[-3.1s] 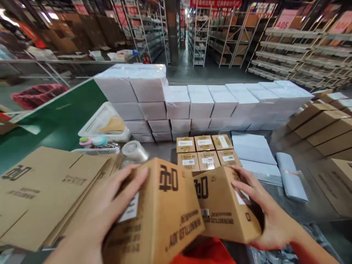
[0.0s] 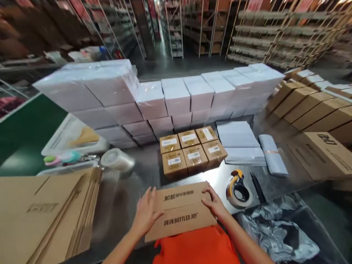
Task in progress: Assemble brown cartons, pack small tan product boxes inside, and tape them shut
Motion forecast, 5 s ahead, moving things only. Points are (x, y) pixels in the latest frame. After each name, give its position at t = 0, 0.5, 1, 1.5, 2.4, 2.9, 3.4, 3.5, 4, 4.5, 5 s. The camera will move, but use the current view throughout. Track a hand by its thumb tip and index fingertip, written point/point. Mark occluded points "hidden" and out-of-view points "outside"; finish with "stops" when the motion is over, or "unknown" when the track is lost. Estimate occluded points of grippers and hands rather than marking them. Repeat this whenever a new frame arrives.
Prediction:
brown Bottled Joy carton: (180, 210) (176, 212) (179, 212) (180, 212) (173, 213) (167, 212) (163, 216) (163, 216) (158, 217) (157, 219) (149, 222)
yellow tape dispenser: (239, 188) (239, 188) (239, 188) (238, 188) (193, 206) (191, 204) (171, 210) (168, 210) (175, 207) (178, 204) (173, 207)
left hand: (163, 208)/(156, 189) (154, 210)/(139, 194) (157, 243)/(170, 207) (159, 242)/(170, 212) (156, 210)/(158, 196) (160, 200)/(167, 204) (119, 209)/(119, 218) (121, 208)/(122, 217) (149, 205)/(152, 210) (148, 211)/(148, 210) (149, 231)/(145, 207)
right hand: (203, 202)/(204, 195) (197, 200)/(201, 182) (197, 200)/(201, 182) (227, 194)/(232, 192) (200, 196)/(204, 205) (194, 198)/(201, 205) (162, 205)/(178, 209) (156, 205)/(173, 210) (161, 204)/(177, 209) (163, 203)/(178, 208) (156, 207)/(175, 211)

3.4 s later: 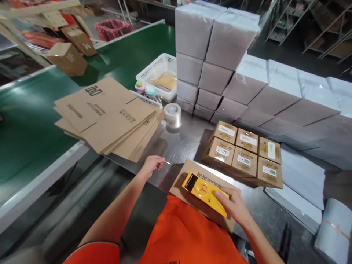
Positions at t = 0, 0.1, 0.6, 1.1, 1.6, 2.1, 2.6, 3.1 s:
brown Bottled Joy carton: (201, 194) (201, 194) (195, 190) (193, 190) (191, 190) (202, 192) (229, 202) (244, 207)
yellow tape dispenser: (205, 193) (202, 190) (204, 191) (207, 192) (204, 191) (201, 192) (264, 232) (236, 217)
left hand: (166, 156)/(163, 162) (165, 156)/(162, 162) (180, 169)/(179, 173) (177, 172)/(175, 171) (173, 187)/(178, 168) (178, 199)/(192, 164) (174, 200)/(189, 166) (182, 204)/(198, 170)
right hand: (213, 189)/(220, 202) (208, 185)/(215, 199) (210, 186)/(216, 200) (211, 187)/(218, 200) (208, 187)/(215, 201) (207, 190)/(212, 200) (279, 239)/(283, 247) (251, 226)/(250, 228)

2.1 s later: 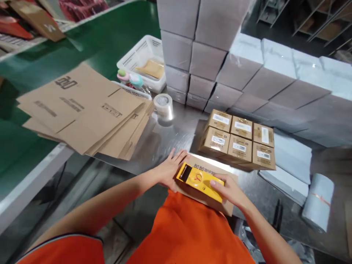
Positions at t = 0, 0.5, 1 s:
brown Bottled Joy carton: (202, 183) (229, 190) (244, 192)
yellow tape dispenser: (201, 182) (267, 212) (240, 202)
left hand: (178, 192)/(190, 156) (174, 193)/(187, 158) (182, 195)/(196, 161)
right hand: (207, 180)/(212, 189) (276, 216)/(279, 223) (250, 208)/(249, 209)

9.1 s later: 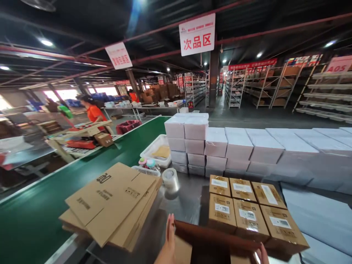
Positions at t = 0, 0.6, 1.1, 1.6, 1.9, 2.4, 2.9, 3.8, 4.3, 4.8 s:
brown Bottled Joy carton: (216, 248) outside outside outside outside outside outside outside stops
yellow tape dispenser: hidden hidden outside outside outside outside outside outside outside (194, 263)

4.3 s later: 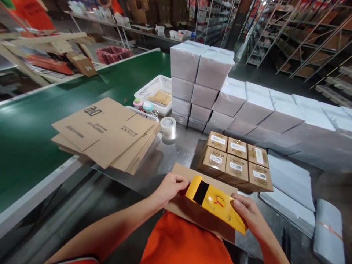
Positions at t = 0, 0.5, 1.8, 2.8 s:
yellow tape dispenser: (216, 203) (198, 195) (204, 198) (269, 233)
left hand: (195, 185)/(188, 189) (145, 162)/(142, 170) unknown
right hand: (231, 200)/(238, 213) (207, 186)/(219, 201) (213, 190)/(220, 204) (278, 228)/(284, 243)

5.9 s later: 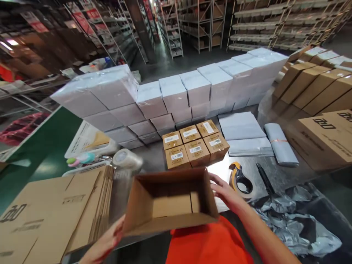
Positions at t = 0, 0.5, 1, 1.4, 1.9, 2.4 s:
brown Bottled Joy carton: (172, 202) (183, 201) (187, 196) stops
small tan product box: (172, 139) (172, 139) (172, 139) (176, 140) (158, 151) (120, 154)
small tan product box: (177, 158) (177, 158) (177, 158) (178, 161) (180, 165) (163, 141)
right hand: (210, 182)/(205, 175) (205, 173)/(209, 161) (183, 165)/(169, 152) (183, 172)/(170, 158) (180, 173)/(170, 158) (172, 156)/(165, 134)

